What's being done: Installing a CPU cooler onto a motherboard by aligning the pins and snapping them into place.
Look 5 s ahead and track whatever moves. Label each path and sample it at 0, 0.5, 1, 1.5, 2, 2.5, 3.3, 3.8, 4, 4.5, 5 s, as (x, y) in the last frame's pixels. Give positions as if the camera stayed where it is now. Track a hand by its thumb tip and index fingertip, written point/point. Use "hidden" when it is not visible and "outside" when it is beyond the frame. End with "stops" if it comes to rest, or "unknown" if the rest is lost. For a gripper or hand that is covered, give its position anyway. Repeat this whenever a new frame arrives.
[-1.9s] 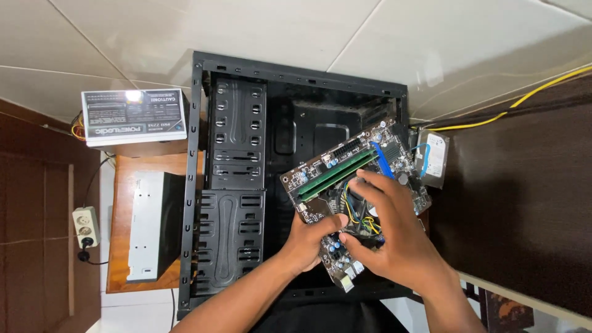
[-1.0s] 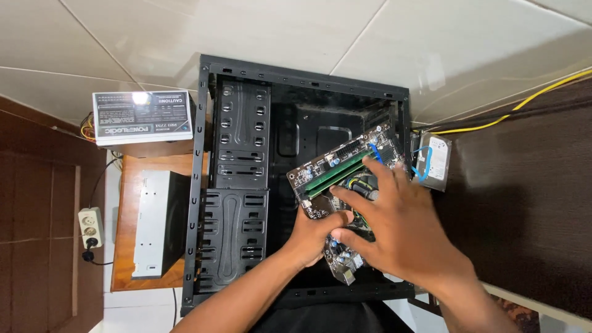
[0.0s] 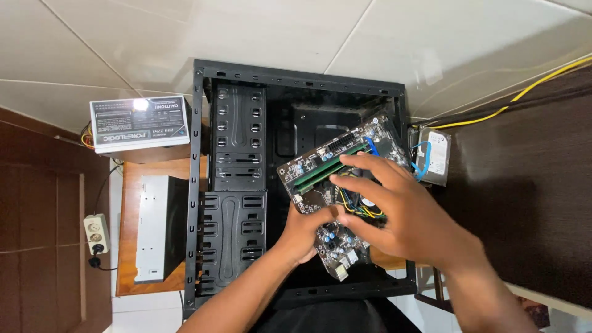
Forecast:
brown MSI motherboard: (352, 196) (364, 206) (358, 198) (348, 196) (360, 209) (350, 196) (349, 198) (351, 203) (352, 204) (357, 210) (362, 191)
black CPU cooler fan with cable: (363, 199) (360, 200) (363, 190) (359, 188) (364, 196) (357, 198) (353, 199) (355, 200) (354, 198) (359, 196) (382, 181)
left hand: (342, 211)/(337, 185) (338, 212)/(336, 202) (315, 185)/(344, 184) (307, 176)/(348, 178) (337, 234)/(346, 212) (351, 232)/(352, 208) (350, 234)/(349, 222) (354, 237)/(349, 226) (352, 236)/(350, 226) (351, 224)/(348, 184) (355, 229)/(357, 207)
right hand: (344, 221)/(334, 182) (351, 241)/(342, 236) (348, 223)/(335, 207) (344, 215)/(339, 204) (345, 213)/(339, 195) (344, 218)/(338, 202) (343, 215)/(337, 202) (343, 215)/(337, 201) (338, 213)/(332, 189) (335, 204)/(327, 192) (345, 218)/(336, 212)

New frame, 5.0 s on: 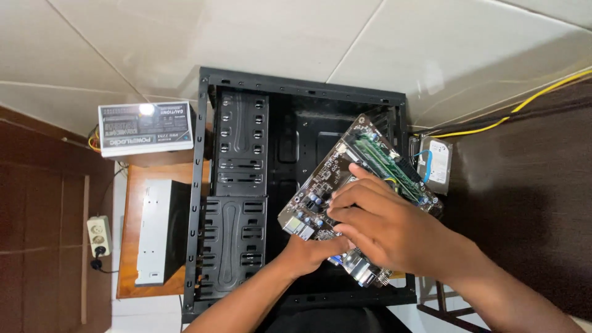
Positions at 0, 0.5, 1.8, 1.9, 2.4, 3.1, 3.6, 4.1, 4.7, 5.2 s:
brown MSI motherboard: (359, 202) (365, 209) (351, 204) (351, 204) (343, 208) (340, 215) (338, 208) (344, 206) (346, 213) (353, 219)
black CPU cooler fan with cable: (377, 192) hidden (356, 198) (356, 199) (348, 197) (345, 197) (339, 197) (341, 195) (347, 199) (354, 203)
left hand: (352, 239)/(354, 218) (338, 224)/(338, 199) (339, 211)/(332, 177) (343, 215)/(335, 179) (341, 218)/(329, 176) (342, 218)/(330, 176) (336, 213)/(324, 174) (330, 216)/(327, 181) (336, 221)/(333, 185) (341, 223)/(331, 176)
right hand: (341, 229)/(332, 223) (320, 221)/(322, 211) (325, 209)/(316, 209) (325, 210)/(315, 203) (320, 209)/(316, 196) (328, 200)/(320, 190) (311, 203)/(307, 198) (308, 207)/(307, 201) (315, 214)/(311, 199) (318, 207)/(323, 202)

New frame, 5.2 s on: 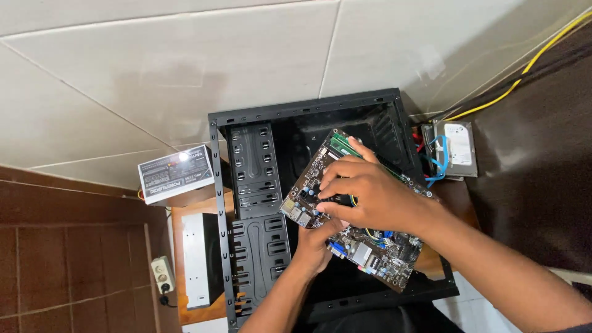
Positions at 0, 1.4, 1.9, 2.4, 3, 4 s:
brown MSI motherboard: (357, 213) (360, 200) (349, 205) (347, 205) (351, 215) (356, 225)
black CPU cooler fan with cable: (353, 197) (351, 182) (344, 181) (341, 180) (355, 187) (373, 192)
left hand: (347, 219)/(332, 177) (333, 208)/(323, 186) (303, 189)/(315, 181) (287, 188)/(300, 191) (298, 193)/(308, 200) (310, 204)/(310, 192)
right hand: (320, 207)/(325, 202) (404, 153)/(407, 122) (393, 198)/(388, 165) (383, 206)/(386, 170) (359, 213)/(355, 204) (312, 152)/(312, 147)

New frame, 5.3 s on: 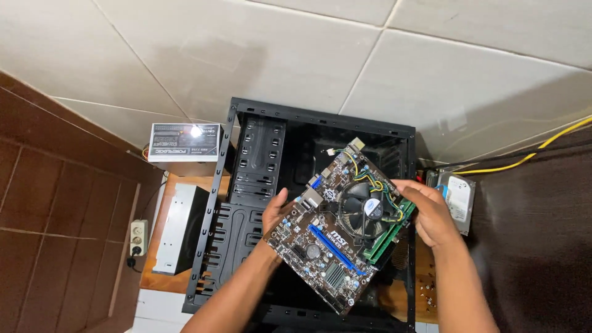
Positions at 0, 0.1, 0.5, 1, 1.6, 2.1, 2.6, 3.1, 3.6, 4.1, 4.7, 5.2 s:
brown MSI motherboard: (339, 227) (343, 225) (348, 220) (346, 220) (347, 220) (351, 222) (351, 225) (352, 228) (348, 227) (345, 226) (343, 229) (344, 231)
black CPU cooler fan with cable: (367, 209) (371, 207) (374, 205) (365, 198) (365, 198) (364, 202) (364, 206) (366, 208) (363, 209) (359, 208) (355, 211) (357, 215)
left hand: (287, 201)/(313, 191) (275, 193)/(318, 191) (290, 233)/(310, 215) (295, 235)/(320, 211) (296, 231)/(319, 205) (302, 228)/(324, 207) (300, 226)/(329, 185) (307, 239)/(336, 200) (303, 237)/(336, 200) (307, 236)/(336, 196) (309, 235)/(330, 201) (306, 235)/(328, 208)
right hand: (401, 190)/(392, 180) (410, 191)/(401, 183) (421, 176)/(426, 157) (341, 206)/(342, 197) (335, 204)/(334, 188) (337, 207)/(339, 198) (334, 216)/(336, 206) (333, 228)/(337, 218) (335, 222)/(338, 215) (332, 221)/(334, 215) (328, 220)/(337, 216) (331, 224)/(331, 220)

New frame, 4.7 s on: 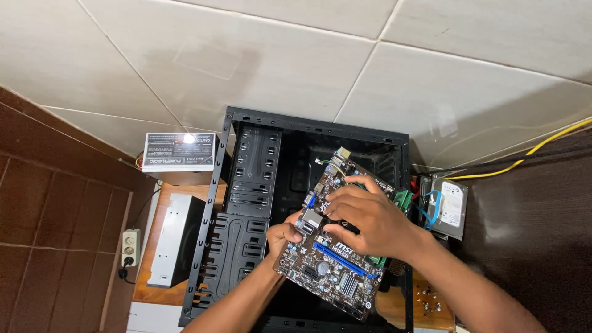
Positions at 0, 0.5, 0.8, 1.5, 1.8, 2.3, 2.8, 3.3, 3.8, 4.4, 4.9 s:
brown MSI motherboard: (340, 236) (341, 238) (340, 236) (340, 236) (340, 236) (340, 238) (341, 240) (340, 229) (347, 227) (346, 242) (341, 248)
black CPU cooler fan with cable: (352, 218) (354, 222) (353, 219) (354, 219) (356, 218) (356, 220) (357, 222) (358, 208) (364, 206) (351, 222) (336, 232)
left hand: (306, 242)/(327, 208) (304, 242)/(325, 215) (301, 240)/(322, 217) (297, 233)/(316, 221) (296, 233)/(320, 216) (298, 233)/(319, 218) (297, 235)/(321, 217) (290, 232)/(317, 209) (304, 229)/(323, 211) (302, 201)/(298, 182) (304, 212)/(302, 212)
right hand: (326, 227)/(334, 224) (329, 232)/(329, 228) (328, 232)/(332, 221) (328, 236)/(327, 222) (325, 235)/(329, 221) (326, 233)/(329, 230) (326, 236)/(330, 226) (420, 215)/(427, 195) (374, 260)/(379, 222) (381, 272)/(379, 230) (376, 275)/(370, 232)

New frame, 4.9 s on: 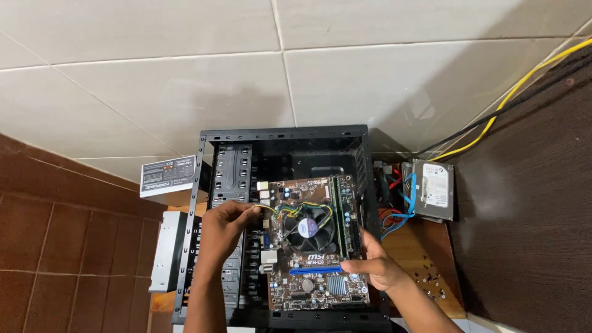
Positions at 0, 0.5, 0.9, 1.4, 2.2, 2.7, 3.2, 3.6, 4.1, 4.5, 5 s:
black CPU cooler fan with cable: (308, 228) (319, 213) stops
left hand: (257, 211)/(258, 212) (266, 223)/(269, 220) (278, 228)/(275, 224) (267, 227)/(265, 221) (271, 231)/(272, 220) (269, 233)/(269, 226) (288, 242)/(268, 210) (292, 247)/(286, 220) (294, 247)/(292, 244) (282, 249)/(292, 245) (291, 254)/(292, 248)
right hand: (345, 263)/(348, 225) (349, 258)/(352, 221) stops

